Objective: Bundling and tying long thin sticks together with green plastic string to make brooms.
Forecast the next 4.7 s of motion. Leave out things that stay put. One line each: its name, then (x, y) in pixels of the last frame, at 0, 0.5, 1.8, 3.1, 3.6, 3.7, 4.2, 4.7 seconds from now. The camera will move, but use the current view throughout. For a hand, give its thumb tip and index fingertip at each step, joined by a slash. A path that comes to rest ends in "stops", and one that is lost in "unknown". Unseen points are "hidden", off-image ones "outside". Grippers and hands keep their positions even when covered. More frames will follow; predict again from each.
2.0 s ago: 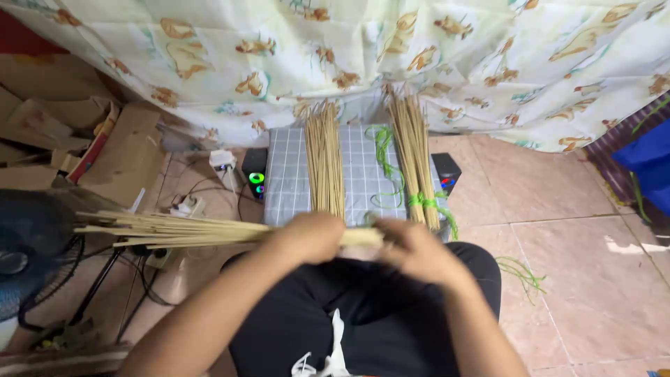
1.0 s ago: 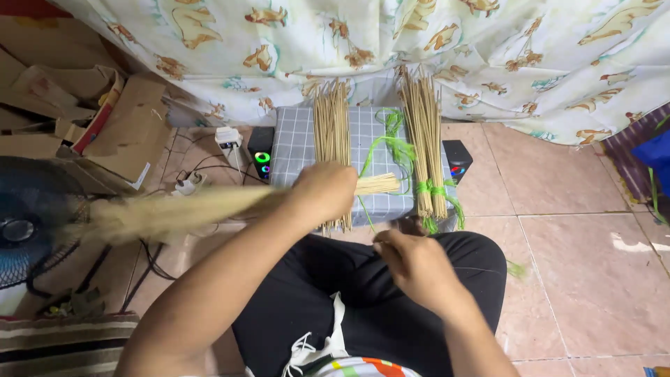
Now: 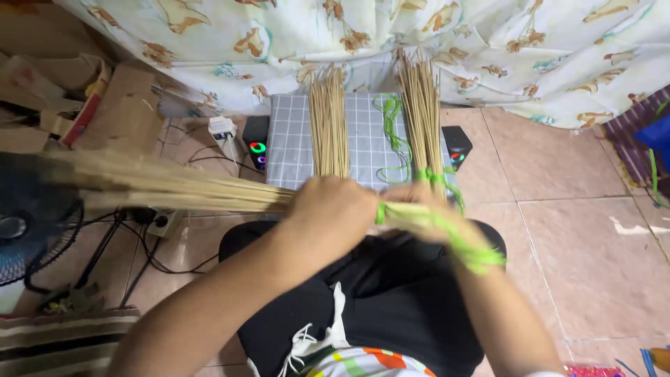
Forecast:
bundle of thin tan sticks: (246, 196) (255, 201) (270, 210) (338, 273) (339, 259) (341, 256) (339, 245) (343, 248)
green plastic string: (434, 223) (425, 238) (396, 246) (411, 191) (401, 151) (378, 171) (357, 175) (359, 177)
left hand: (352, 203)/(351, 217) (356, 205)/(357, 212) (361, 228)/(359, 238) (399, 219)/(391, 201) (386, 165)/(394, 176) (373, 155)/(383, 179) (340, 164)/(351, 179) (348, 172)/(359, 181)
right hand: (380, 213)/(376, 216) (385, 220)/(381, 226) (408, 218)/(407, 216) (404, 211)/(403, 218) (389, 179)/(390, 190) (382, 175)/(384, 186) (374, 180)/(380, 195) (387, 175)/(382, 155)

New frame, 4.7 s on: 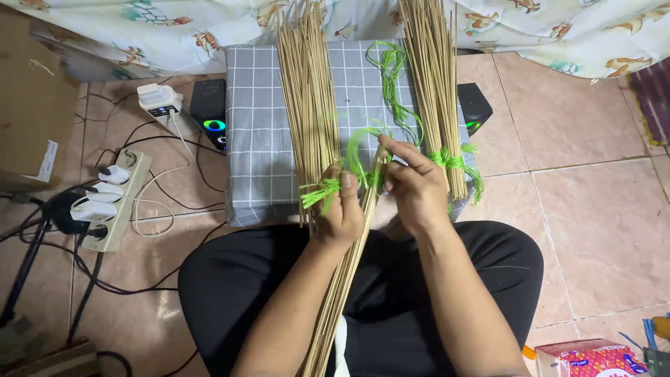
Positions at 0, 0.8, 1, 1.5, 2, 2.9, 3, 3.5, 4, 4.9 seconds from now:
green plastic string: (358, 174) (358, 188) (354, 195) (358, 205) (366, 198) (389, 177) (389, 177) (379, 179) (375, 180) (361, 177)
left hand: (345, 174)/(360, 184) (358, 191)/(369, 197) (371, 201)/(364, 193) (357, 150)/(364, 140) (358, 159)/(364, 172) (386, 191)/(384, 185) (381, 186)/(383, 179) (363, 183)/(372, 174) (370, 180)/(378, 181) (340, 161)/(341, 168)
right hand: (394, 167)/(385, 137) (361, 186)/(357, 162) (366, 186)/(354, 173) (372, 188)/(352, 182) (371, 193)/(354, 184) (391, 164)/(383, 170) (390, 161)/(383, 170) (384, 189)/(422, 124) (380, 192)/(390, 165) (411, 181)/(410, 209)

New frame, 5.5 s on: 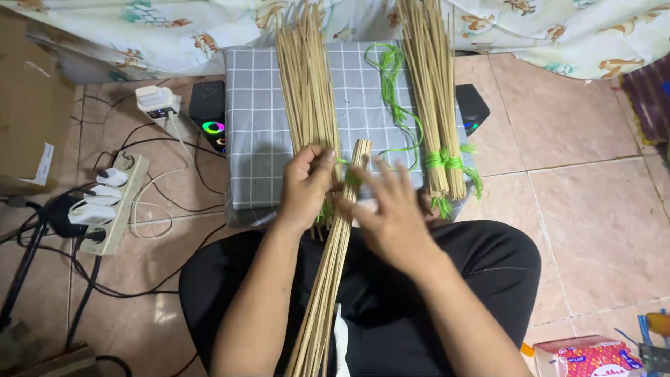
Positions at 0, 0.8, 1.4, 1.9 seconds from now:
bundle of thin tan sticks: (329, 270) (516, 141) (439, 94) (434, 101)
green plastic string: (353, 176) (540, 266) (452, 178) (447, 171)
left hand: (334, 151)/(339, 160) (293, 142)/(290, 135) (309, 151)/(292, 143) (309, 158)/(297, 153)
right hand: (366, 205)/(343, 196) (527, 229)/(551, 196) (443, 149)/(456, 125) (337, 191)/(360, 157)

